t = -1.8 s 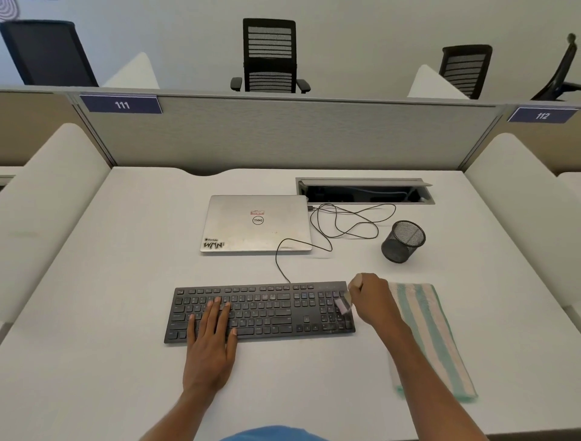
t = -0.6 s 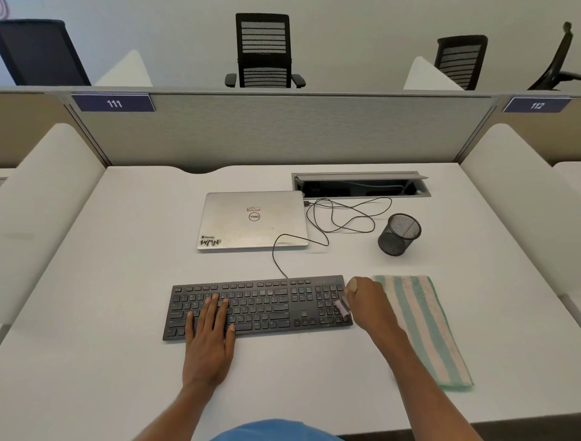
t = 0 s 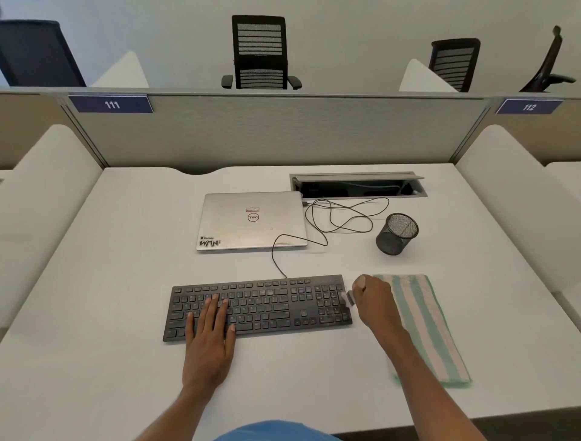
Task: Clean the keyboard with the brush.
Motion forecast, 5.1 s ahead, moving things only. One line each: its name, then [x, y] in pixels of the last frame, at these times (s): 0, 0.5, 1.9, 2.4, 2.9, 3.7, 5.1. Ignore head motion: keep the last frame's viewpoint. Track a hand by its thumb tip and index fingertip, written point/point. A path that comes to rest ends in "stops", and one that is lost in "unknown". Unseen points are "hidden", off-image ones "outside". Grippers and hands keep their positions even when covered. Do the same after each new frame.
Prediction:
small cleaning brush: [352, 295] [354, 299] [341, 298] [335, 305] [330, 305] [326, 295] [335, 305]
right hand: [360, 289]/[359, 299] [362, 287]/[360, 297] [351, 290]/[342, 293] [340, 300]/[334, 302] [343, 299]/[335, 303] [333, 287]/[333, 301] [343, 288]/[343, 302]

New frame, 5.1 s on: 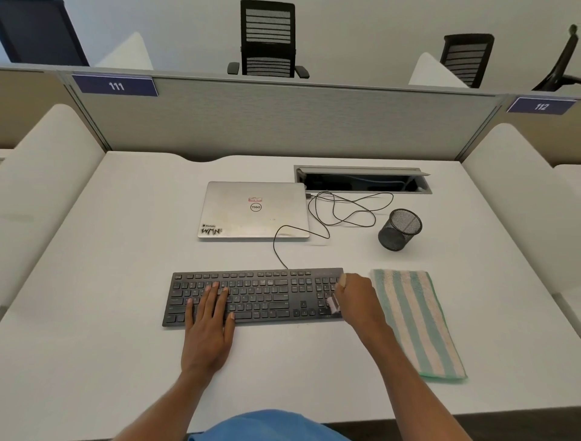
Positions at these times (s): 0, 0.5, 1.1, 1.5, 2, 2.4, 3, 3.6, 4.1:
small cleaning brush: [336, 298] [343, 284] [344, 295] [343, 301] [332, 295] [327, 293] [335, 295] [326, 299] [330, 296]
right hand: [344, 281]/[344, 295] [353, 277]/[354, 291] [354, 285]/[353, 297] [350, 289]/[352, 304] [341, 284]/[343, 298] [329, 284]/[327, 287] [338, 292]/[331, 294] [333, 288]/[328, 290] [326, 294]/[329, 299]

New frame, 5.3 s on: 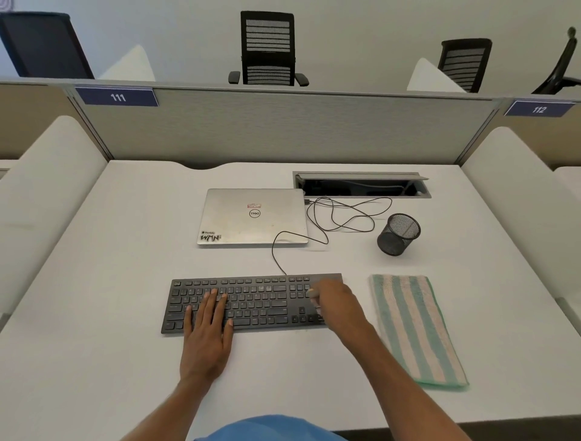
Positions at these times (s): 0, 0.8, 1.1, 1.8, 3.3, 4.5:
small cleaning brush: [313, 296] [350, 287] [329, 302] [341, 300] [352, 285] [352, 312]
right hand: [319, 294]/[312, 297] [364, 287]/[360, 294] [342, 294]/[336, 298] [348, 284]/[349, 295] [360, 281]/[357, 290] [362, 298]/[360, 309]

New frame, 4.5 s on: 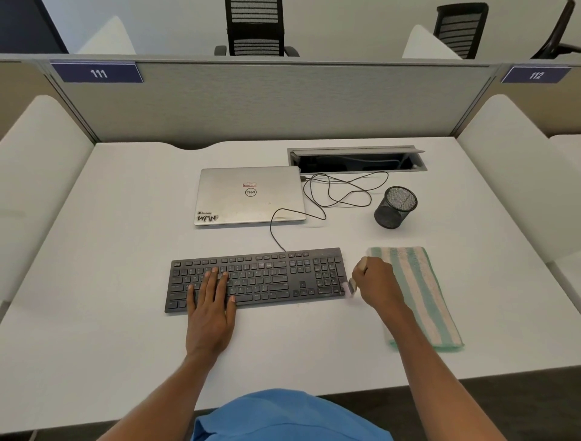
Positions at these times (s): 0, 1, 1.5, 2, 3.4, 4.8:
small cleaning brush: [352, 283] [350, 281] [351, 277] [349, 284] [338, 267] [334, 265]
left hand: [228, 298]/[222, 274] [238, 295]/[234, 274] stops
right hand: [362, 269]/[360, 280] [360, 275]/[362, 289] [361, 270]/[362, 284] [357, 279]/[361, 292] [343, 263]/[343, 275] [341, 256]/[343, 269]

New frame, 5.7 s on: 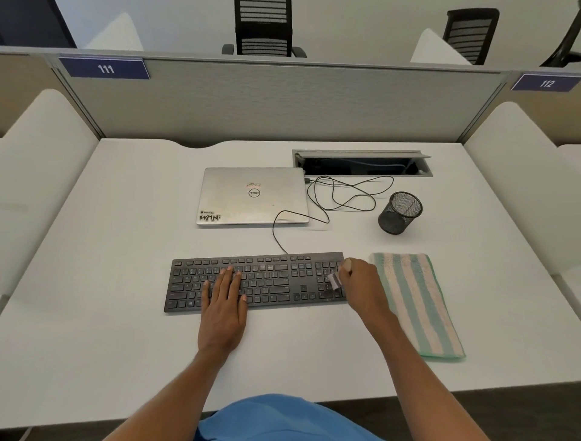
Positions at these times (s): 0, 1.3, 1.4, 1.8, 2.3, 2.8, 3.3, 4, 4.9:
small cleaning brush: [338, 276] [347, 284] [347, 291] [336, 282] [353, 294] [322, 310] [318, 314] [319, 287] [355, 299]
right hand: [345, 269]/[348, 283] [355, 279]/[359, 293] [354, 287]/[358, 301] [342, 275]/[342, 289] [356, 295]/[350, 296] [330, 316]/[318, 314] [323, 312]/[311, 307] [328, 292]/[313, 285] [359, 305]/[348, 304]

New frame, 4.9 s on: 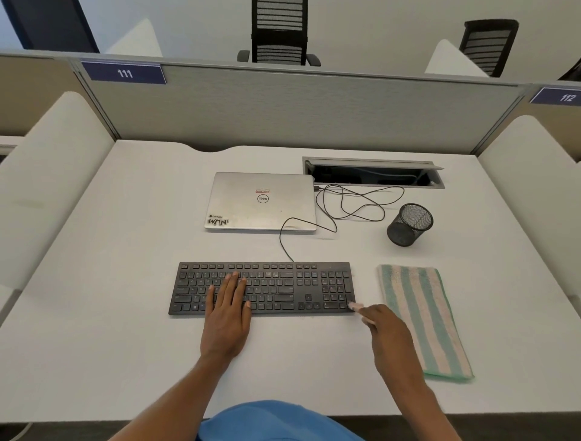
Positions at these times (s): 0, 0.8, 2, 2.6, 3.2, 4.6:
small cleaning brush: [360, 312] [324, 316] [296, 313] [257, 317] [213, 315] [246, 327]
left hand: [244, 303]/[240, 280] [245, 303]/[241, 280] [236, 306]/[237, 281] [185, 302]/[186, 279] [165, 303]/[172, 286] [174, 303]/[173, 282]
right hand: [364, 319]/[353, 317] [332, 321]/[323, 321] [299, 316]/[293, 321] [257, 319]/[254, 326] [210, 329]/[201, 324] [253, 326]/[245, 319]

